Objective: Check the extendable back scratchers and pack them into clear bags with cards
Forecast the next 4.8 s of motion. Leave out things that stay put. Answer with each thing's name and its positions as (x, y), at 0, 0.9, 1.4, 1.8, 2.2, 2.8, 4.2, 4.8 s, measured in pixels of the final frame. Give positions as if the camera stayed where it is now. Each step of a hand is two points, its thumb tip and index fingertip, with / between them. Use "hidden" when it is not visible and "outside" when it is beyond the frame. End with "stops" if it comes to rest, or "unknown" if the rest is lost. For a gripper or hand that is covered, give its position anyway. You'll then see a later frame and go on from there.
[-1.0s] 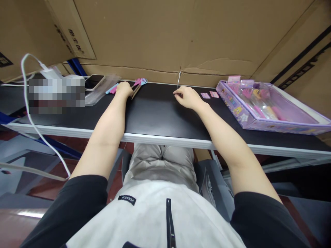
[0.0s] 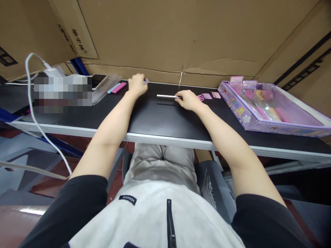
pink claw telescopic back scratcher: (180, 97) (180, 100) (180, 99) (187, 94) (187, 95) (186, 92) stops
pink handle grip: (120, 87) (116, 90) (137, 78) (158, 92) (157, 92) (158, 89) (162, 86) (169, 89)
left hand: (148, 84)/(146, 80) (131, 89)/(125, 85) (140, 86)/(136, 79) (154, 95)/(158, 93) (154, 94)/(157, 94) (156, 90)/(158, 90) (159, 89)/(162, 87) (166, 91)/(169, 90)
right hand: (175, 100)/(172, 99) (175, 103)/(171, 100) (176, 101)/(172, 100) (181, 95)/(179, 95) (181, 96)/(179, 95) (178, 94)/(178, 92) (180, 93)/(178, 91) (177, 94)/(173, 91)

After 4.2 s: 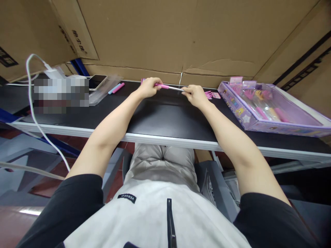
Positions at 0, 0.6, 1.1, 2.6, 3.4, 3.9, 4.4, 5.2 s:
pink claw telescopic back scratcher: (187, 91) (185, 92) (183, 91) (183, 93) (186, 89) (184, 93) (170, 93) (166, 91)
pink handle grip: (161, 86) (168, 89) (165, 90) (164, 90) (168, 87) (171, 97) (166, 101) (165, 102)
left hand: (158, 89)/(162, 88) (166, 92)/(169, 91) (161, 91)/(158, 93) (158, 83)/(154, 94) (161, 82)/(156, 90) (170, 100)/(164, 105) (167, 101)/(164, 106) (159, 93)/(159, 94)
right hand: (180, 93)/(177, 92) (177, 94)/(173, 91) (179, 93)/(179, 94) (179, 94)/(181, 97) (183, 91)/(186, 96) (182, 93)/(180, 93) (180, 99)/(176, 96) (180, 100)/(176, 96)

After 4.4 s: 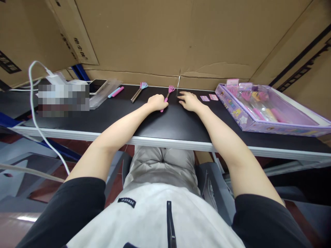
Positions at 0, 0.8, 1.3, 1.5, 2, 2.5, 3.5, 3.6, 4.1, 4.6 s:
pink handle grip: (164, 104) (164, 104) (164, 104) (164, 104) (164, 104) (164, 104) (162, 100) (162, 99) (161, 99) (160, 95)
left hand: (165, 104)/(163, 108) (158, 96)/(158, 97) (156, 99)/(155, 95) (156, 99)/(155, 95) (156, 98)/(156, 96) (170, 102)/(170, 96) (160, 102)/(167, 98) (160, 101)/(165, 97) (160, 99)/(160, 100) (157, 96)/(158, 95)

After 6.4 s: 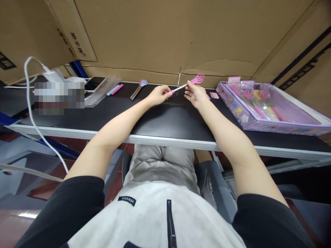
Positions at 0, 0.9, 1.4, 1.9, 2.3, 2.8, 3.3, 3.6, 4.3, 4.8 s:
pink claw telescopic back scratcher: (184, 85) (186, 81) (189, 78) (192, 80) (192, 79) (186, 81) (183, 70) (186, 71) (185, 74) (187, 73)
pink handle grip: (170, 92) (170, 88) (153, 84) (148, 87) (148, 86) (170, 89) (164, 78) (140, 74) (136, 78) (169, 74)
left hand: (174, 93)/(169, 96) (174, 90)/(169, 92) (156, 87)/(152, 87) (152, 90)/(149, 88) (152, 88)/(149, 87) (172, 92)/(167, 95) (165, 80)/(163, 84) (147, 74)/(140, 80) (142, 79)/(136, 83) (168, 76)/(166, 80)
right hand: (180, 77)/(188, 85) (186, 69)/(193, 81) (210, 63)/(214, 76) (223, 73)/(225, 76) (226, 73)/(227, 77) (187, 65)/(192, 82) (186, 51)/(192, 68) (217, 61)/(221, 69) (220, 57)/(223, 74) (197, 56)/(198, 75)

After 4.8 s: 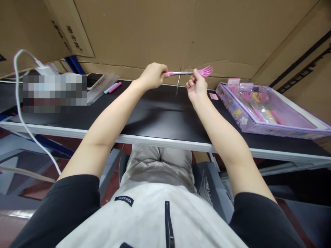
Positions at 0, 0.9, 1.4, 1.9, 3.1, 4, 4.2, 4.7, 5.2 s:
pink claw telescopic back scratcher: (187, 73) (187, 70) (184, 71) (182, 74) (186, 81) (174, 86) (168, 87) (168, 90) (168, 91)
pink handle grip: (169, 74) (157, 72) (129, 68) (128, 75) (166, 88) (165, 98) (162, 97) (165, 104) (166, 104)
left hand: (167, 75)/(165, 79) (155, 73)/(155, 78) (130, 69)/(126, 72) (134, 75)/(125, 80) (175, 87)/(172, 92) (170, 93)/(167, 97) (165, 93)/(163, 97) (167, 96)/(164, 97) (168, 96)/(166, 97)
right hand: (197, 56)/(198, 76) (206, 59)/(206, 71) (223, 71)/(227, 74) (219, 62)/(223, 74) (184, 72)/(192, 81) (180, 87)/(183, 87) (180, 89)/(183, 87) (177, 94)/(179, 92) (176, 98)/(177, 98)

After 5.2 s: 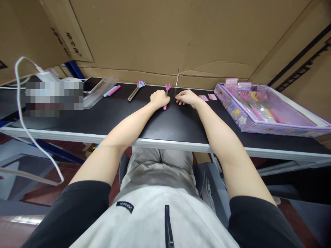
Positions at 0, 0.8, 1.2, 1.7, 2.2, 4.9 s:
pink claw telescopic back scratcher: (167, 93) (166, 93) (167, 94) (170, 93) hidden (180, 94)
pink handle grip: (165, 105) (168, 105) (169, 104) (171, 100) hidden (180, 103)
left hand: (167, 98)/(165, 98) (165, 97)/(166, 98) (162, 95)/(163, 97) (157, 94)/(157, 95) (157, 97)/(159, 96) unknown
right hand: (175, 100)/(176, 99) (174, 103)/(171, 103) (168, 98)/(167, 99) (172, 102)/(171, 101) unknown

